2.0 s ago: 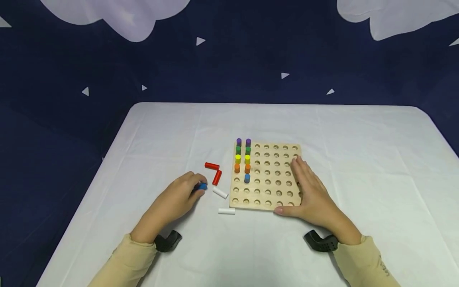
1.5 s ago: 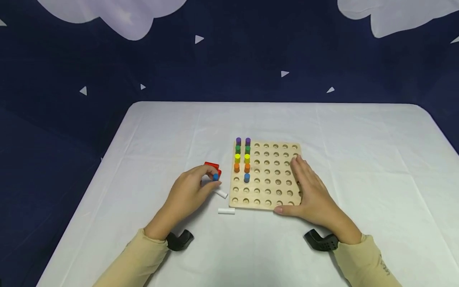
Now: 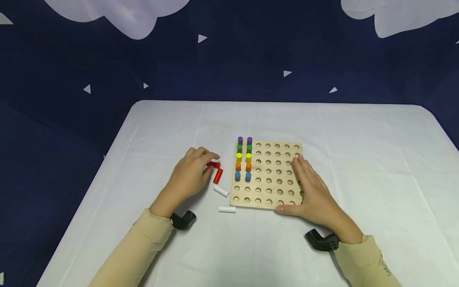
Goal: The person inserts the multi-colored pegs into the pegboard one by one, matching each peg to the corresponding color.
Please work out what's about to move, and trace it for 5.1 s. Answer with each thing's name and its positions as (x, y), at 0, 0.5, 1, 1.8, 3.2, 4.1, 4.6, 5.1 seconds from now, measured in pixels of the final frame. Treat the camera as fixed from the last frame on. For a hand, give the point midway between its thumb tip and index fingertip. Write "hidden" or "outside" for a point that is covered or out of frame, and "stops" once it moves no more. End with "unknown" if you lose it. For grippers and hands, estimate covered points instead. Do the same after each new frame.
red peg: (214, 164) (214, 166) (226, 170) (247, 184) stops
red peg: (218, 176) (218, 176) (218, 176) (218, 176) (218, 176) (219, 169) (227, 168) (234, 182)

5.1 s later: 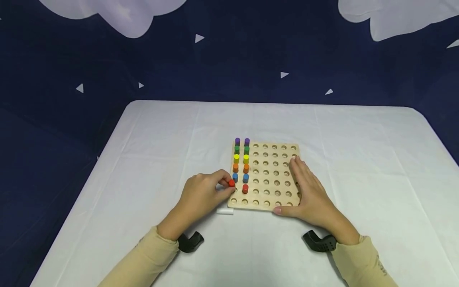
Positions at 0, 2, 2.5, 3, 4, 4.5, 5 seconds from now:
white peg: hidden (219, 189) (227, 191) (240, 198) stops
left hand: (232, 187) (223, 190) (229, 195) (243, 202) (247, 202) stops

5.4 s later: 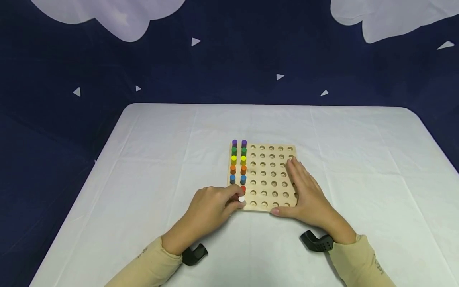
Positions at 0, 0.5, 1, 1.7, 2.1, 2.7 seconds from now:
white peg: hidden hidden (223, 211) (223, 196) (228, 199) (232, 201)
left hand: (244, 202) (243, 202) (224, 213) (226, 200) (230, 202) (233, 204)

